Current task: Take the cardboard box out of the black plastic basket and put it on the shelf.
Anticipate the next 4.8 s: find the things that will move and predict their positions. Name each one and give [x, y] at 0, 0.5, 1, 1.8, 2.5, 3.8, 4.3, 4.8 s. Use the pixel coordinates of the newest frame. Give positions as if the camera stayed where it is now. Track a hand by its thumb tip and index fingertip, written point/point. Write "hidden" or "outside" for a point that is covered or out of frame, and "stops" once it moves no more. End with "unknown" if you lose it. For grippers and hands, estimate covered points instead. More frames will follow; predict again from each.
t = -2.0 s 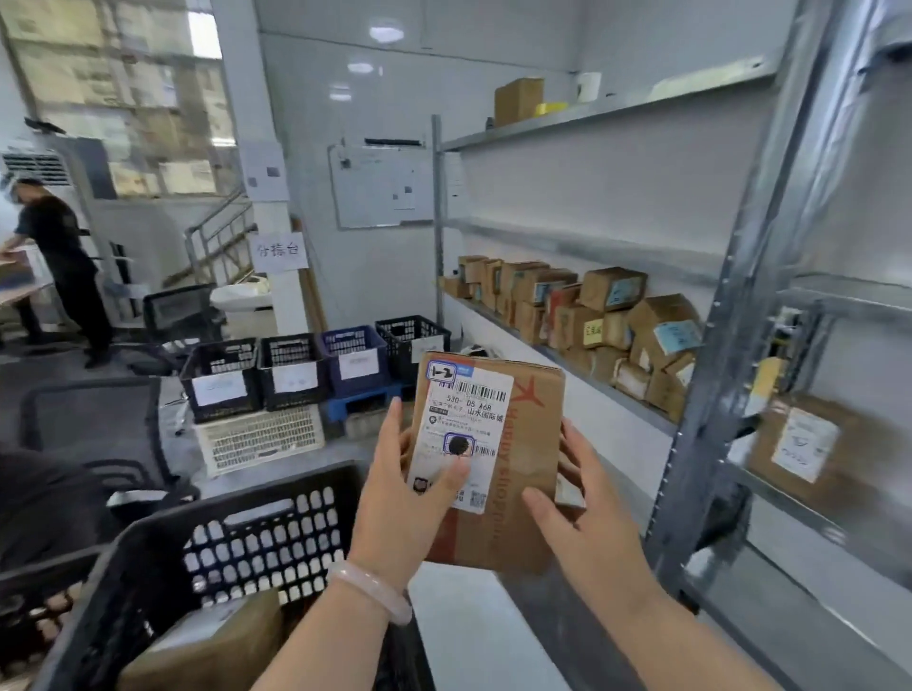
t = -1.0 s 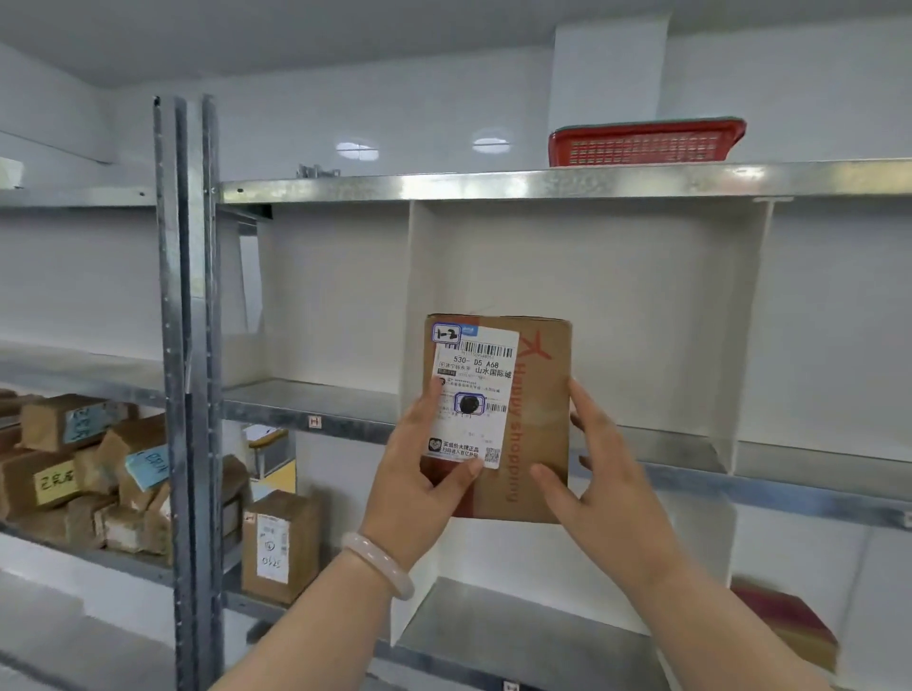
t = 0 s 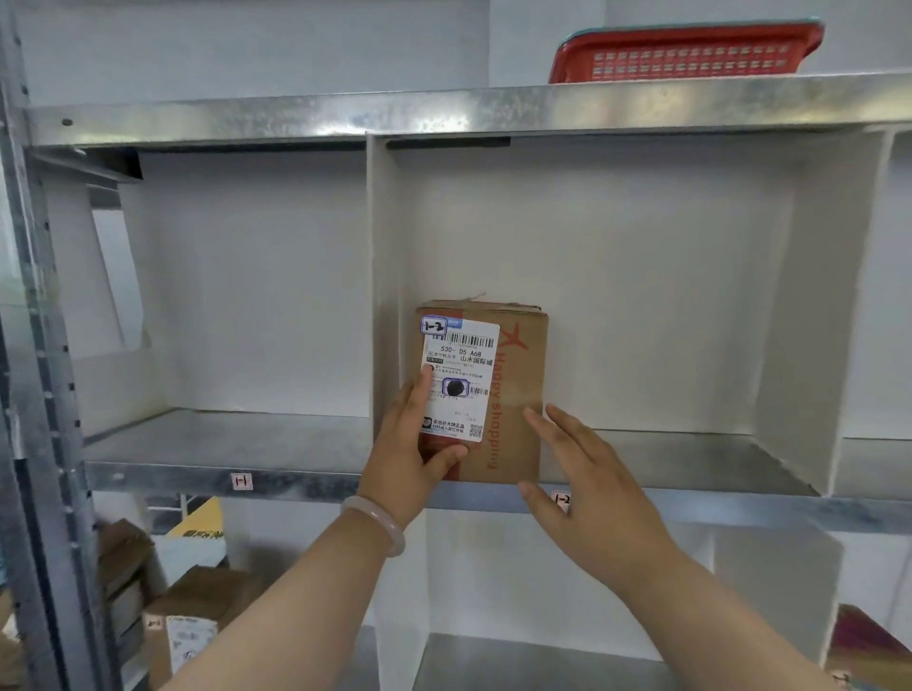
cardboard box with red shopping print: [480, 392] [476, 389] [445, 379] stops
left hand: [461, 449]/[426, 363] [453, 441]/[423, 361] [422, 505]/[397, 431] unknown
right hand: [522, 482]/[527, 408] [505, 488]/[513, 415] [470, 547]/[465, 465] unknown

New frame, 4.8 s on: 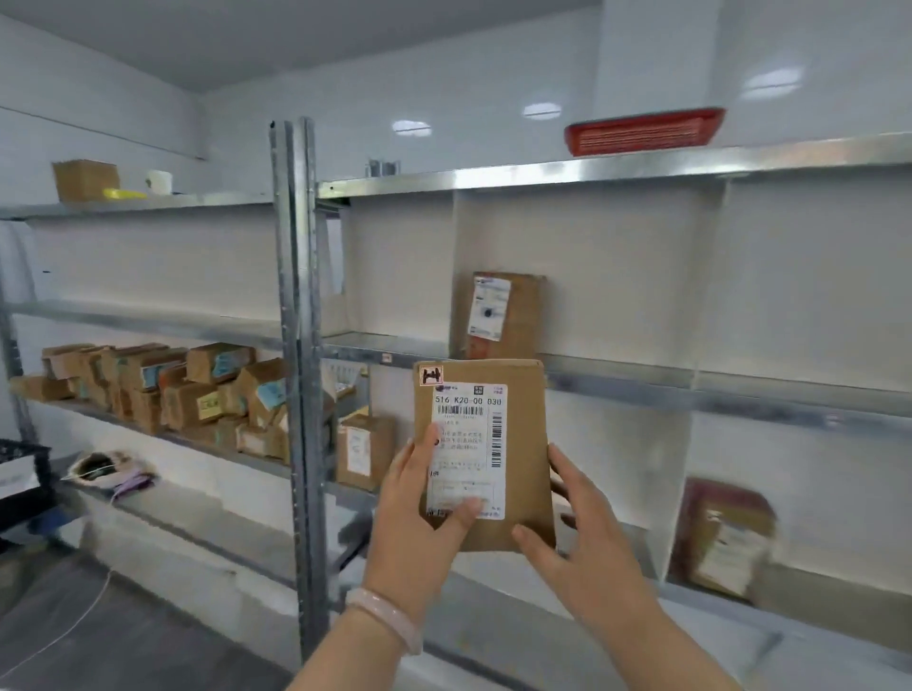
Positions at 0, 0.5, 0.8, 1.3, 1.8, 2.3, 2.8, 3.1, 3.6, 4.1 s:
plain cardboard box with white label and 1-4 sticker: [483, 454] [818, 435] [876, 404] outside outside outside outside outside hidden hidden
left hand: [479, 499]/[438, 422] [791, 483]/[754, 404] [855, 448]/[827, 379] outside outside outside outside outside [693, 535]/[657, 474] outside
right hand: [509, 530]/[552, 443] [836, 506]/[892, 436] [894, 473]/outside outside outside outside outside outside [754, 558]/[702, 482] outside

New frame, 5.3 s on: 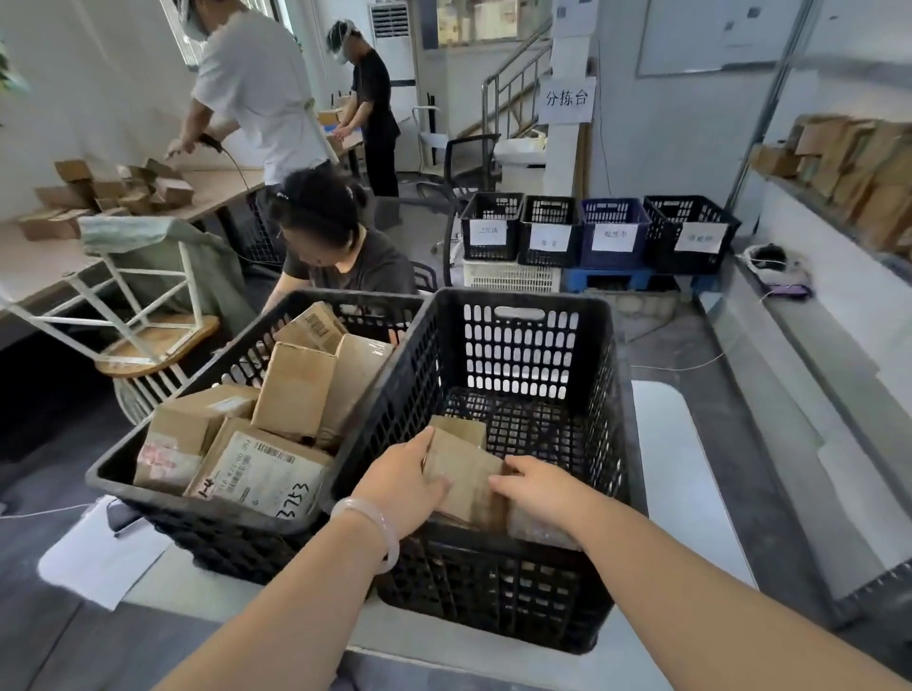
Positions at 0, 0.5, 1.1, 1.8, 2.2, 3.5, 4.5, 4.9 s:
cardboard box with teal-striped label: [465, 479] [489, 364] [478, 310] [472, 300] [486, 372] [833, 381] hidden hidden
left hand: [448, 471]/[429, 416] [467, 341]/[448, 307] [472, 329]/[442, 280] [468, 324]/[426, 293] [480, 347]/[446, 274] [789, 430]/[798, 288] unknown
right hand: [486, 476]/[500, 461] [533, 325]/[547, 324] [516, 346]/[547, 308] [490, 332]/[556, 293] [521, 339]/[566, 285] [857, 440]/outside unknown

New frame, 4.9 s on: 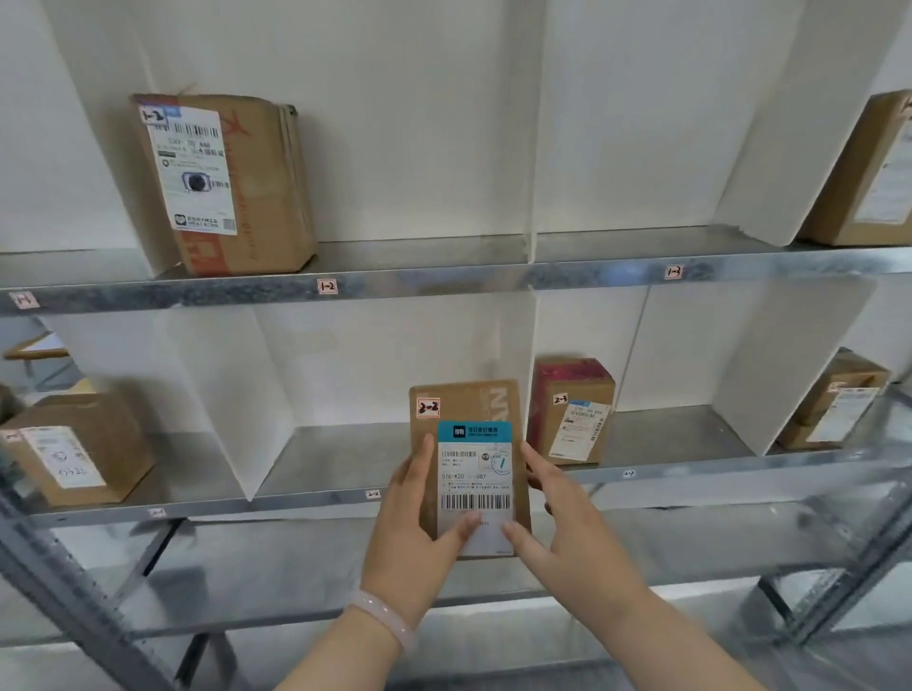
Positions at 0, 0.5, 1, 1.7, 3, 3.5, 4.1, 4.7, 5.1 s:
cardboard box with teal-striped label: [469, 467] [399, 436] [330, 425] stops
left hand: [474, 511]/[428, 434] [401, 471]/[364, 410] [329, 452]/[296, 406] [326, 451]/[286, 405] [317, 478]/[274, 439] [207, 624]/[156, 576] unknown
right hand: [500, 521]/[520, 439] [418, 479]/[431, 414] [350, 465]/[356, 411] [343, 464]/[350, 413] [337, 491]/[345, 442] [231, 628]/[220, 550] unknown

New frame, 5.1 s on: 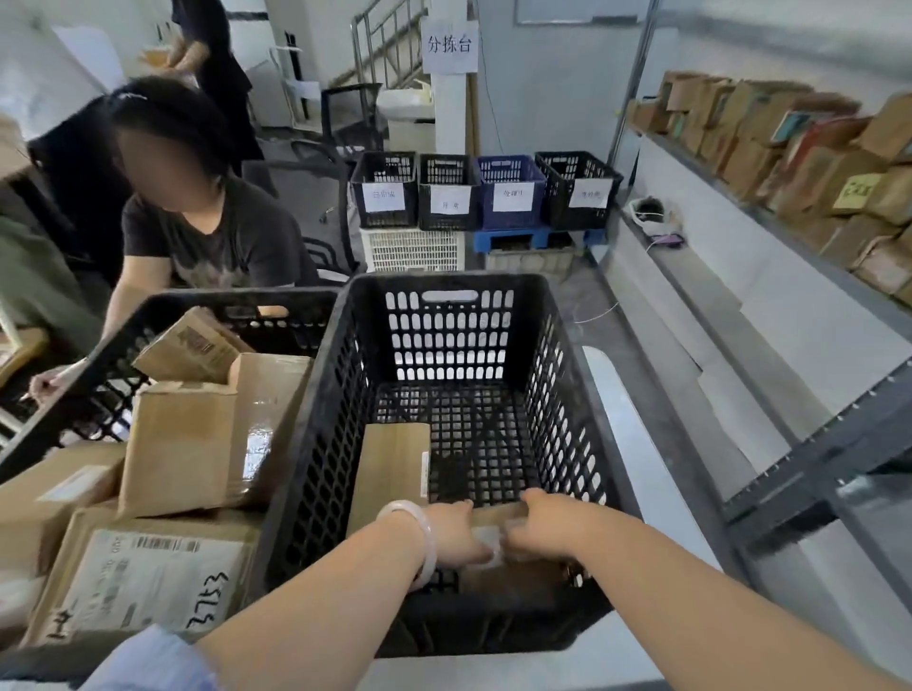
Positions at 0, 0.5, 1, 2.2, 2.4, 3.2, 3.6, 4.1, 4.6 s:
small cardboard box with green print and tape: [502, 539] [484, 384] [496, 354] [499, 337] [510, 414] [643, 332] outside hidden hidden
left hand: [487, 543]/[468, 501] [463, 397]/[447, 375] [500, 373]/[424, 352] [482, 369]/[395, 337] [485, 391]/[438, 301] [638, 317]/[615, 276] outside unknown
right hand: [502, 538]/[523, 497] [512, 395]/[516, 366] [519, 399]/[500, 363] [527, 362]/[582, 306] [523, 375]/[555, 291] [655, 370]/[754, 294] outside unknown

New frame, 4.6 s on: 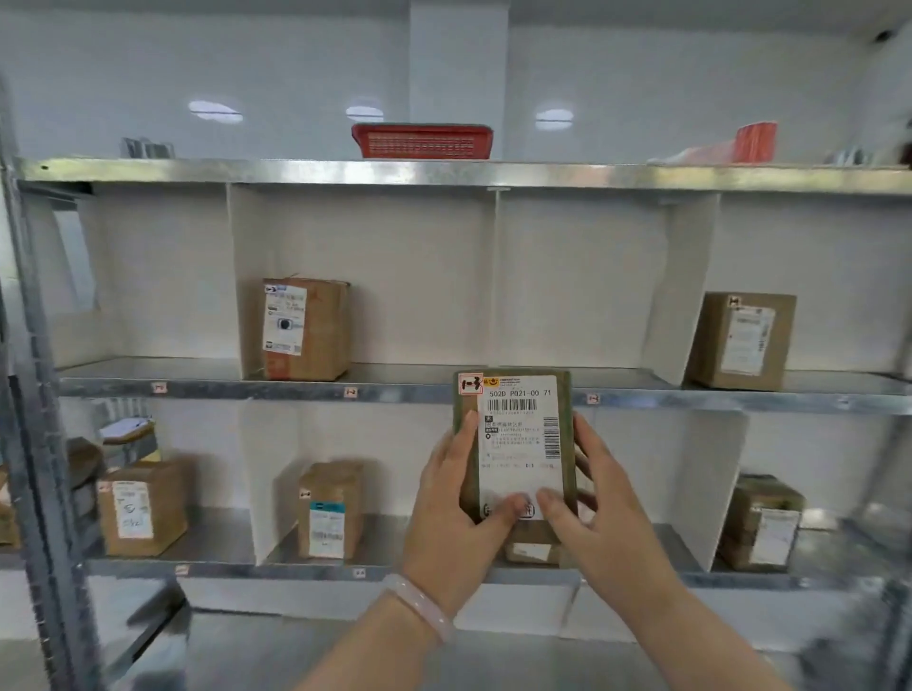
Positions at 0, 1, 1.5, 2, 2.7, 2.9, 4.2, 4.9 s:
small cardboard box with green print and tape: [514, 447] [548, 339] [548, 341] [550, 340] hidden hidden hidden hidden
left hand: [522, 498]/[478, 415] [551, 364]/[529, 311] [547, 369]/[523, 319] [540, 375]/[521, 331] [250, 617]/[195, 583] outside unknown
right hand: [534, 489]/[567, 414] [574, 392]/[583, 349] [580, 388]/[581, 352] [568, 397]/[568, 358] [289, 626]/[258, 551] outside unknown

